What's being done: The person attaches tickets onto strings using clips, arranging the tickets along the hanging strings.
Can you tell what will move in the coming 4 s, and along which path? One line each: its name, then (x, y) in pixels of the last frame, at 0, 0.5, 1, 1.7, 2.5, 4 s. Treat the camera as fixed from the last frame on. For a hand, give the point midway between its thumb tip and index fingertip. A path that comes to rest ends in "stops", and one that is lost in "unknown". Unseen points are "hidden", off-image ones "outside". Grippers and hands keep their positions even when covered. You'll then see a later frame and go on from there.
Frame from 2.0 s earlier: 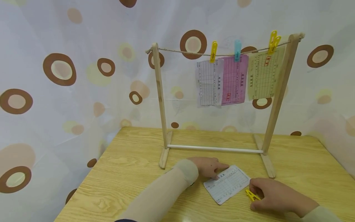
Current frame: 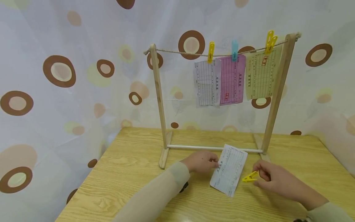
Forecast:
white paper ticket: (229, 170) (224, 157) (209, 143) (191, 124) (176, 98) (176, 82)
yellow plastic clip: (251, 178) (244, 161) (237, 146) (226, 116) (200, 63) (182, 55)
left hand: (220, 165) (214, 155) (200, 143) (183, 126) (169, 103) (169, 87)
right hand: (254, 175) (249, 158) (242, 143) (232, 115) (206, 63) (188, 52)

